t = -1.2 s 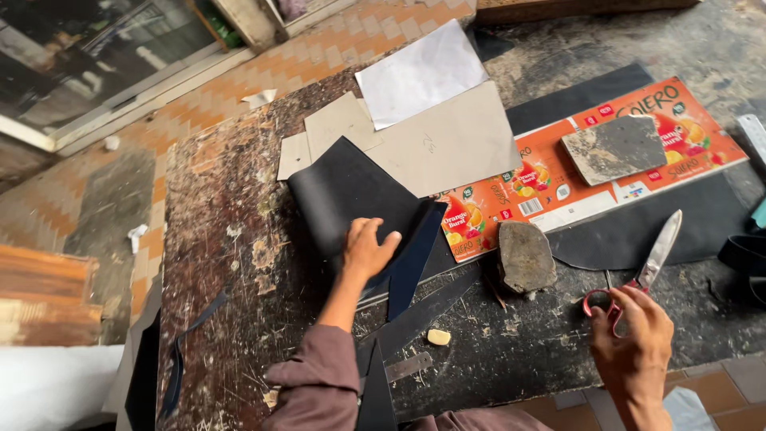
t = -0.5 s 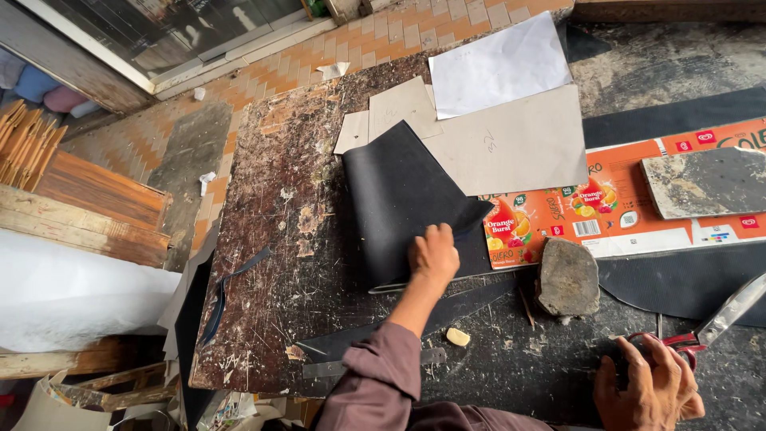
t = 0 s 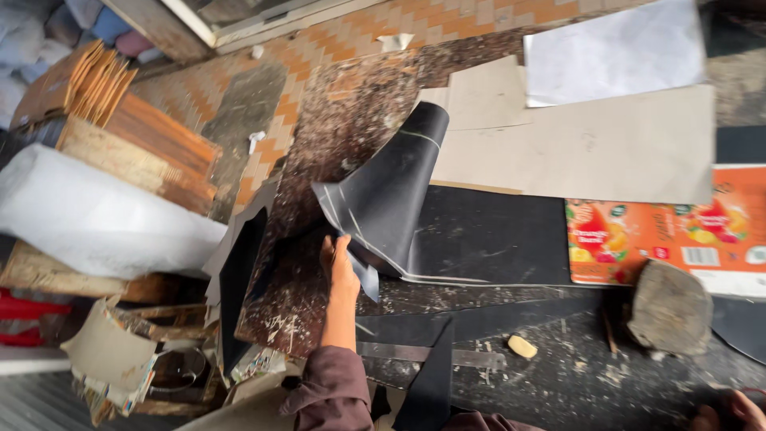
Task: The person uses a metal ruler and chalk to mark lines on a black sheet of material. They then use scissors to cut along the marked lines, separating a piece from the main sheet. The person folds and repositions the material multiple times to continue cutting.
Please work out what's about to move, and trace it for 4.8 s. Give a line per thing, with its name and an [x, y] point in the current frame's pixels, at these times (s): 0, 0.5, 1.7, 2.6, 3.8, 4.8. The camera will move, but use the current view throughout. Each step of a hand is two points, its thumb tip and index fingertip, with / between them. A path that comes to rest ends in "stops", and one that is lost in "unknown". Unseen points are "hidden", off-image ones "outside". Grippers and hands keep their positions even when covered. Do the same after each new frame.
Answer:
black sheet with chalk lines: [437, 225] [442, 229] [441, 228] [439, 225] [467, 224] [433, 221]
left hand: [347, 228]/[339, 225] [317, 251]/[310, 249] [323, 258]/[333, 239] [329, 235]/[331, 226] [357, 202]/[363, 194] [327, 243]/[323, 224]

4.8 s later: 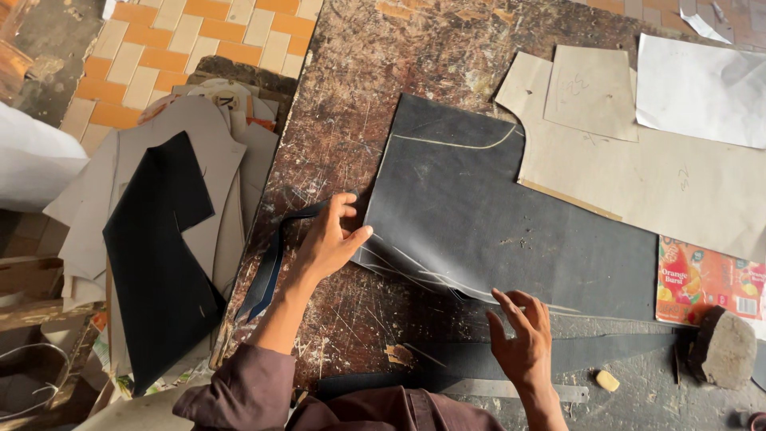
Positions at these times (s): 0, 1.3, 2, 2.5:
left hand: [369, 230]/[353, 197] [452, 399]/[446, 390] [490, 427]/[472, 430] [472, 405]/[456, 420]
right hand: [489, 314]/[495, 288] [537, 362]/[534, 352] [599, 376]/[595, 364] [590, 377]/[585, 365]

